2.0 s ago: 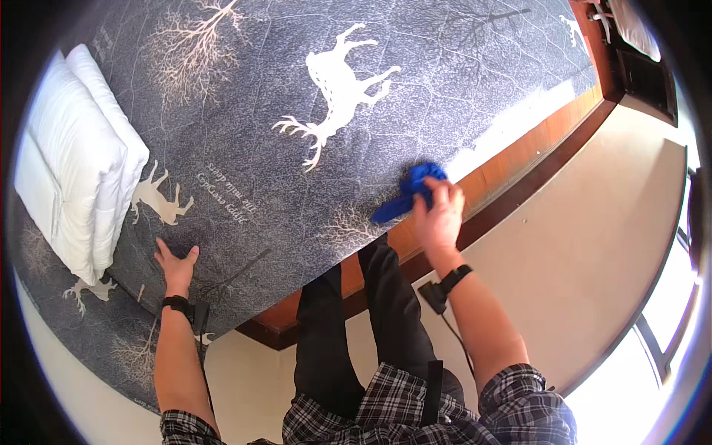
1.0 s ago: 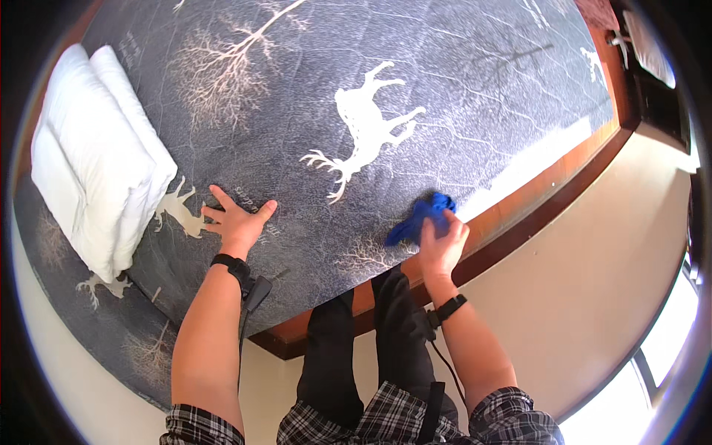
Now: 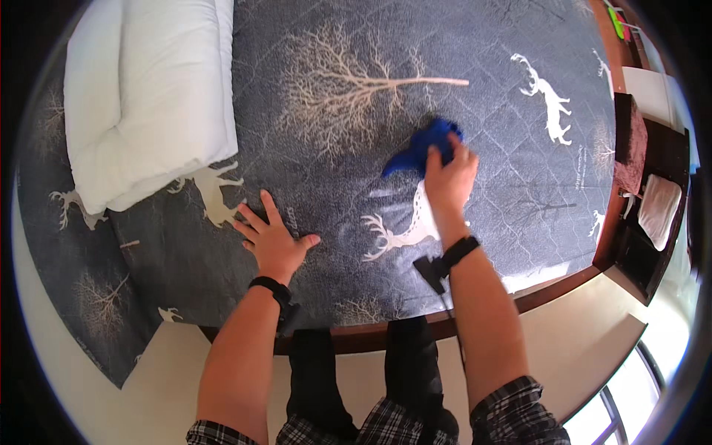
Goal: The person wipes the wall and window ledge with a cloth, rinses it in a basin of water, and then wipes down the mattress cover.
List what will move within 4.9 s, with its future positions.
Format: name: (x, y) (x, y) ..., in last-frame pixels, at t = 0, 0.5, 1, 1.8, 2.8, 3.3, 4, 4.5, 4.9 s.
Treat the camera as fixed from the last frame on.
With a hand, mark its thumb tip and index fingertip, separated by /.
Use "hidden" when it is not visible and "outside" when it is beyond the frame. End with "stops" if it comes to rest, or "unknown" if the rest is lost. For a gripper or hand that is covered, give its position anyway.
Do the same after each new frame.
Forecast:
blue cloth: (428, 147) (401, 155) (411, 184) (440, 213) (451, 287) (406, 219) (407, 228) (411, 228) (399, 146)
left hand: (313, 242)/(261, 194) (303, 243)/(253, 195) (302, 241)/(253, 191) (296, 236)/(246, 187) unknown
right hand: (428, 153)/(443, 138) (428, 161)/(423, 140) (425, 207)/(425, 185) (447, 231)/(458, 214) (456, 300)/(470, 291) (438, 231)/(460, 205) (492, 167)/(539, 189) stops

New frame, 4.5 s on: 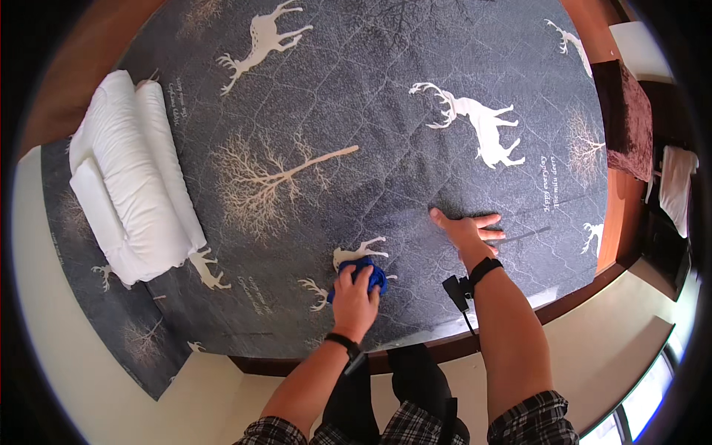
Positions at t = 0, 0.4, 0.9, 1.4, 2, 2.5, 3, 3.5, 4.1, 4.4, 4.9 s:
blue cloth: (363, 277) (325, 215) (315, 225) stops
left hand: (376, 289)/(366, 267) (335, 222)/(314, 202) (306, 353)/(324, 348) (314, 351)/(343, 342) (312, 354)/(340, 345) (317, 351)/(338, 345) (335, 347)/(352, 341) (337, 345)/(355, 338) (372, 328)/(369, 325) (365, 331)/(364, 321) (380, 317)/(376, 310)
right hand: (432, 211)/(501, 219) (437, 207)/(506, 218) (448, 196)/(505, 215) (454, 199)/(500, 199) (454, 200)/(492, 198) (448, 202)/(501, 208) (454, 194)/(497, 202) (447, 191)/(478, 195) (443, 173)/(485, 167) (376, 284)/(353, 264) (348, 325)/(327, 307)

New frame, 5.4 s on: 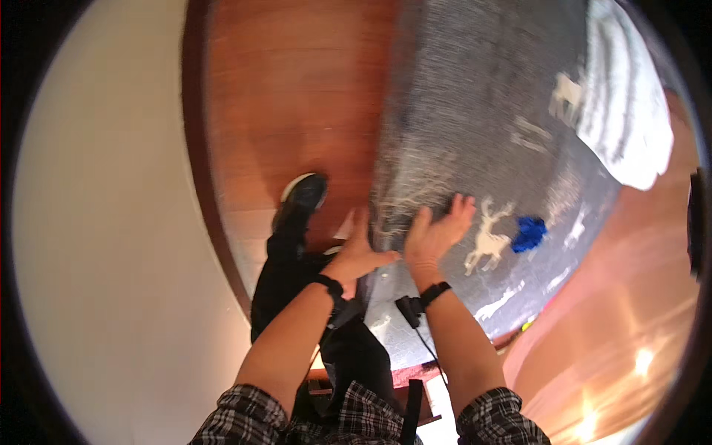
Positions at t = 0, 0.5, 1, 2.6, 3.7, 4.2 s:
blue cloth: (528, 234) (528, 234) (528, 234) (528, 234) (434, 246) (482, 285)
left hand: (389, 254)/(359, 206) (391, 285)/(364, 251) (388, 235)/(354, 201) (334, 174)/(344, 179) (398, 182)/(379, 112) (399, 175)/(375, 106)
right hand: (419, 208)/(457, 193) (421, 208)/(461, 196) (409, 207)/(450, 193) (452, 239)/(481, 235) (414, 269)/(429, 257) (472, 289)/(480, 290)

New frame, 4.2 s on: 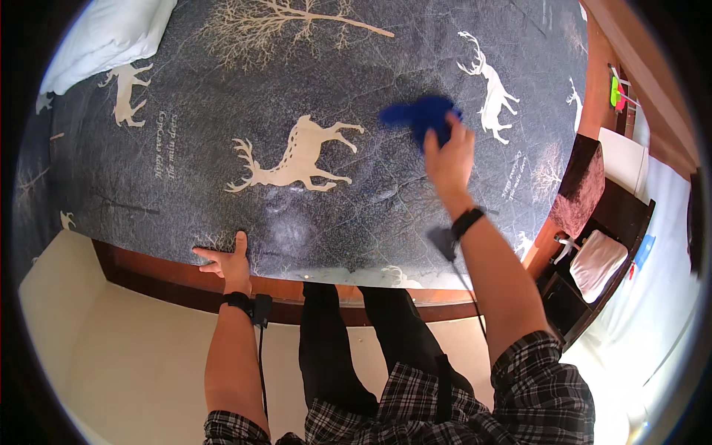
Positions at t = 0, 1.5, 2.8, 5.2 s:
blue cloth: (426, 119) (363, 247) (423, 205) (458, 212)
right hand: (425, 138)/(439, 119) (382, 261)/(383, 244) (436, 231)/(448, 215) (474, 233)/(482, 219)

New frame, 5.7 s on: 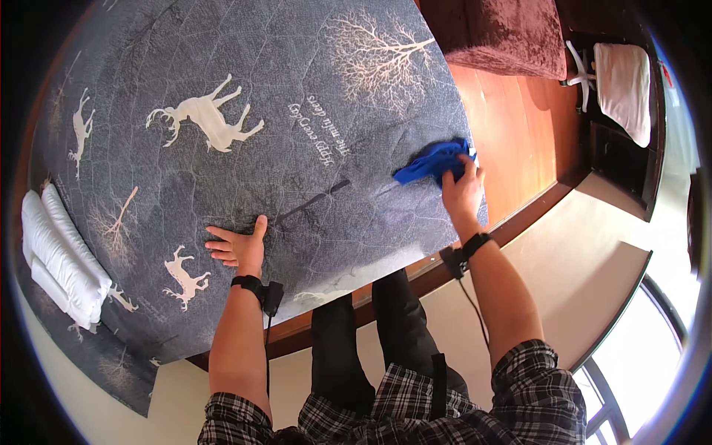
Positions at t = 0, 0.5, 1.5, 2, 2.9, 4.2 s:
blue cloth: (438, 160) (349, 211) (326, 209) (247, 159) (240, 159) (230, 244)
left hand: (264, 217)/(206, 230) (257, 214)/(203, 230) (262, 213)/(204, 230) (274, 216)/(213, 232) (261, 166)/(242, 134) (245, 246)/(221, 240)
right hand: (447, 172)/(460, 158) (356, 234)/(355, 219) (328, 232)/(331, 213) (380, 111)/(427, 65) unknown

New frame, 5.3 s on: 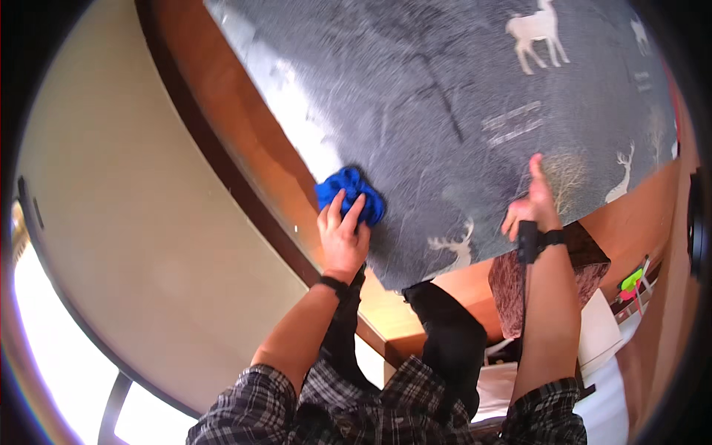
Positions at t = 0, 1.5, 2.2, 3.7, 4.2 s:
blue cloth: (350, 196) (369, 164) (382, 144) (388, 143) (351, 148)
left hand: (359, 221)/(363, 194) (352, 179)/(372, 170) (365, 164)/(385, 155) (367, 164)/(380, 156) (341, 174)/(336, 165)
right hand: (539, 151)/(531, 195) (511, 199)/(533, 153) (508, 196)/(524, 171) (533, 218)/(515, 191) (524, 213)/(530, 196)

